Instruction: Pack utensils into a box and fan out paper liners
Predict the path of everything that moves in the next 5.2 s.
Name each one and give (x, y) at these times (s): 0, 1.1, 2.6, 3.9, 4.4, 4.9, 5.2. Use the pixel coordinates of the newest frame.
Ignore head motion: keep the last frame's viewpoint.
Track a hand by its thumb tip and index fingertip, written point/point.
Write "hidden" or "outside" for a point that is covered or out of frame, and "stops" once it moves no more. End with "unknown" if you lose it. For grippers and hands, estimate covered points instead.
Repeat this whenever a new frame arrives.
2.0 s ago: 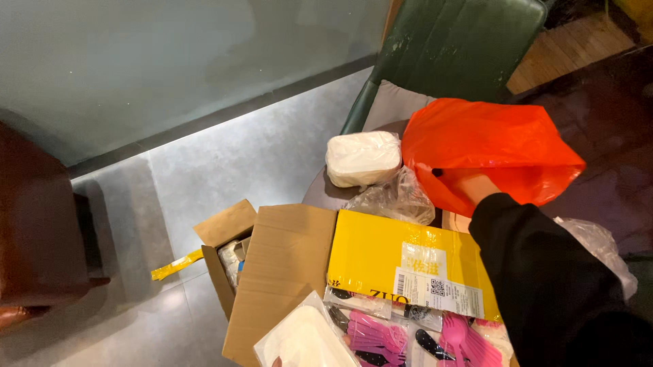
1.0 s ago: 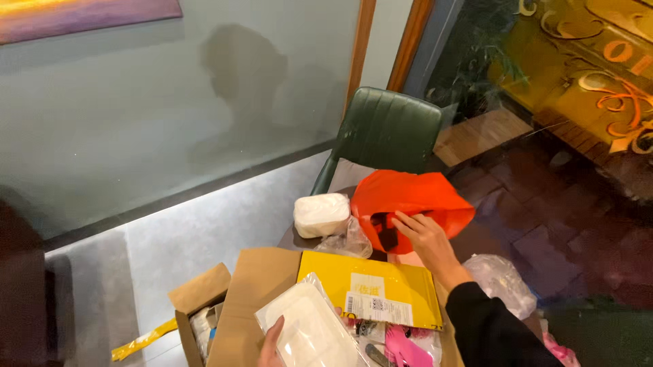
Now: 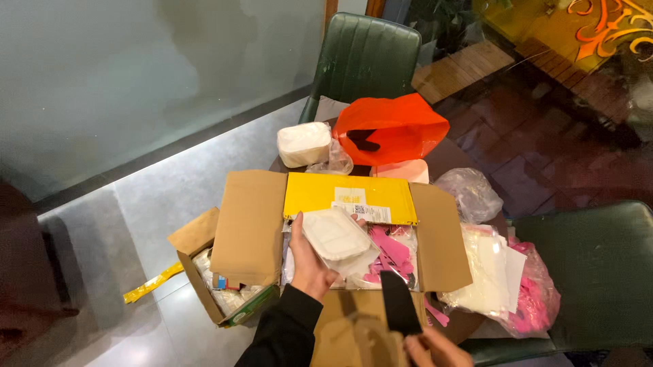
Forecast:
clear packet of white paper plates: (337, 240) (352, 251) (324, 250) (320, 246) (327, 243) (329, 247) (332, 253)
black dotted cake knife: (401, 306) (364, 260) (320, 241) (322, 238) (332, 237) (337, 242) (337, 245)
bunch of pink plastic forks: hidden hidden (381, 252) (363, 287) (361, 277) stops
left hand: (300, 213)/(342, 208) (326, 221)/(356, 214) (291, 228)/(331, 215) (292, 226)/(328, 213) (301, 226)/(333, 216) (311, 229)/(351, 223) (311, 231)/(346, 225)
right hand: (413, 335)/(412, 332) (384, 300)/(371, 273) (394, 260)/(390, 242) (375, 307)/(375, 289) (373, 293)/(372, 277) (371, 283)/(372, 269) (371, 289)/(373, 274)

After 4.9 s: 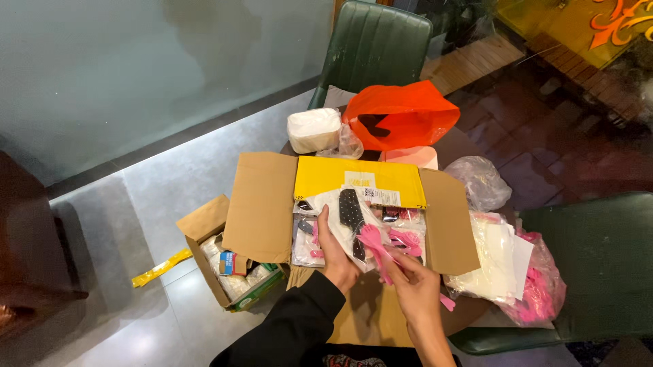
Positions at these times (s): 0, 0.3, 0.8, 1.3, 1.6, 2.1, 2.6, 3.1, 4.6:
clear packet of white paper plates: (345, 224) (348, 230) (351, 230) (356, 234) (357, 234) (356, 231) (355, 234) (361, 233) (372, 240)
black dotted cake knife: (353, 219) (353, 222) (358, 223) (362, 227) (362, 226) (362, 220) (361, 224) (366, 222) (378, 235)
bunch of pink plastic forks: (374, 250) (376, 252) (387, 253) (387, 253) (389, 252) (379, 238) (380, 242) (385, 240) (366, 231)
left hand: (327, 206)/(367, 201) (327, 208)/(362, 203) (331, 210)/(363, 201) (333, 212)/(368, 204) (335, 212)/(367, 204) (335, 211)/(365, 202) (332, 213)/(366, 202) (337, 212)/(364, 209) (345, 213)/(379, 215)
right hand: (386, 260)/(386, 248) (386, 266)/(387, 252) (395, 270)/(398, 252) (396, 275)/(402, 258) (399, 273)/(406, 256) (388, 260)/(387, 242) (400, 267)/(398, 259) (388, 275)/(392, 258) (417, 290)/(400, 270)

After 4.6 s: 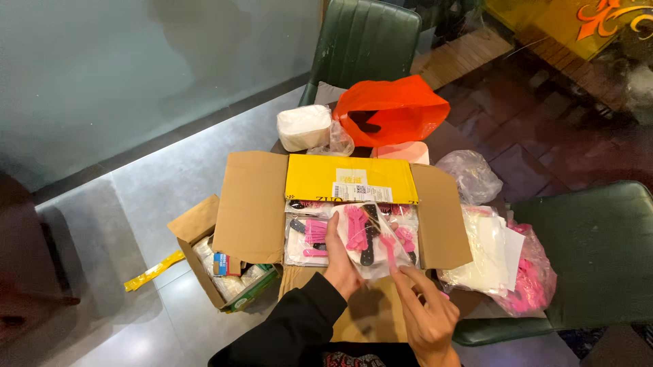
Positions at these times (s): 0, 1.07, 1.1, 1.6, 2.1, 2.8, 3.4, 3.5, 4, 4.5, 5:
clear packet of white paper plates: (364, 238) (371, 228) (372, 228) (377, 234) (378, 236) (380, 239) (369, 248) (374, 258) (370, 267) (365, 283) (358, 278)
black dotted cake knife: (370, 232) (375, 226) (376, 227) (383, 218) (378, 241) (380, 241) (363, 244) (366, 252) hidden hidden hidden
bunch of pink plastic forks: (358, 229) (368, 219) (369, 220) (373, 226) (373, 225) (376, 225) (364, 233) (368, 240) hidden hidden hidden
left hand: (336, 211)/(371, 212) (344, 206)/(359, 202) (345, 206)/(364, 204) (352, 207)/(366, 207) (349, 208)/(366, 208) (355, 207)/(386, 216) (348, 217)/(368, 229) (350, 223)/(369, 242) (358, 258)/(350, 230) (359, 255)/(351, 241) (349, 234)/(349, 225)
right hand: (409, 288)/(393, 268) (370, 275)/(373, 236) (369, 276)/(371, 237) (370, 276)/(370, 240) (381, 284)/(381, 255) (385, 278)/(382, 262) (382, 302)/(408, 254) (380, 296)/(390, 258) (389, 256)/(395, 244) (394, 241)/(395, 239) (362, 228)/(358, 219)

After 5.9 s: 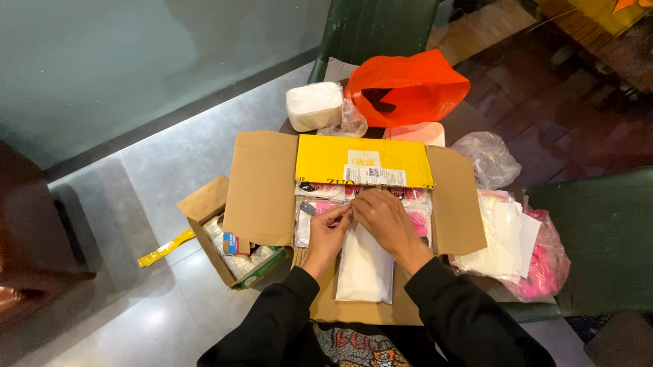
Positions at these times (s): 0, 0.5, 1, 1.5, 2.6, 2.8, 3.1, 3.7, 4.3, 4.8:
thin clear adhesive backing strip: hidden hidden hidden hidden (426, 222) (407, 232) (391, 233) (395, 230) (386, 229) (385, 230)
left hand: (352, 214)/(355, 204) (353, 215)/(356, 203) (355, 214)/(357, 203) (355, 215)/(358, 203) (329, 211)/(325, 196) (355, 217)/(353, 194) (388, 236)/(391, 224) (392, 236)/(390, 222) (383, 233)/(378, 222) (384, 237)/(385, 222)
right hand: (352, 210)/(352, 209) (358, 211)/(355, 207) (357, 210)/(357, 207) (357, 209)/(356, 209) (448, 216)/(452, 211) (417, 218)/(414, 213) (397, 229)/(399, 215) (403, 230)/(403, 224) (391, 234)/(395, 227) (387, 234)/(388, 229)

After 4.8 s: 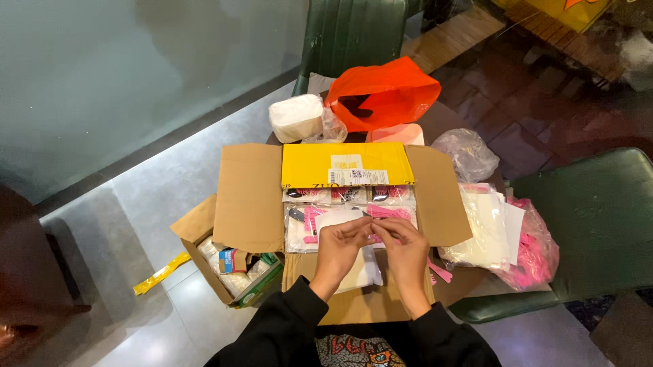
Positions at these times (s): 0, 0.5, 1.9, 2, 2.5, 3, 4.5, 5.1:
clear packet of white paper plates: (352, 253) (352, 253) (352, 253) (352, 253) (318, 267) (335, 263) (353, 260) (355, 253)
left hand: (371, 231)/(371, 216) (372, 236)/(374, 223) (401, 245)/(408, 214) (377, 241)/(392, 220) (299, 254)/(271, 248) (319, 243)/(301, 237) (329, 230)/(332, 221) (326, 228)/(334, 225)
right hand: (373, 227)/(373, 222) (378, 231)/(373, 228) (430, 217)/(432, 211) (455, 204)/(458, 200) (450, 150)/(448, 150) (474, 162)/(471, 159) (365, 226)/(362, 217) (374, 217)/(367, 218)

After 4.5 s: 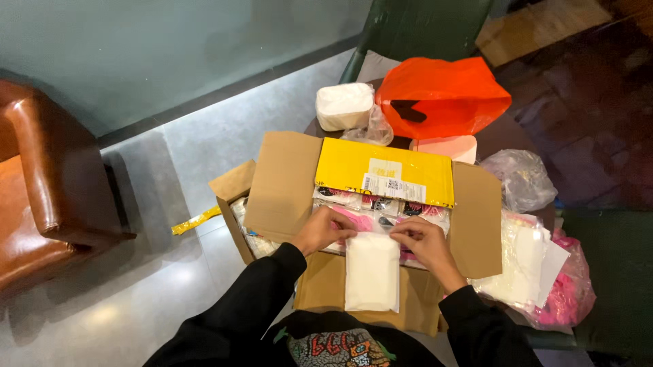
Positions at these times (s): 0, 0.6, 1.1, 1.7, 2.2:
left hand: (354, 236)/(359, 227) (352, 233)/(360, 232) (352, 240)/(359, 231) (347, 250)/(361, 240) (345, 254)/(360, 245)
right hand: (391, 238)/(390, 230) (402, 233)/(394, 233) (405, 237)/(398, 236) (411, 250)/(399, 245) (410, 261)/(402, 256)

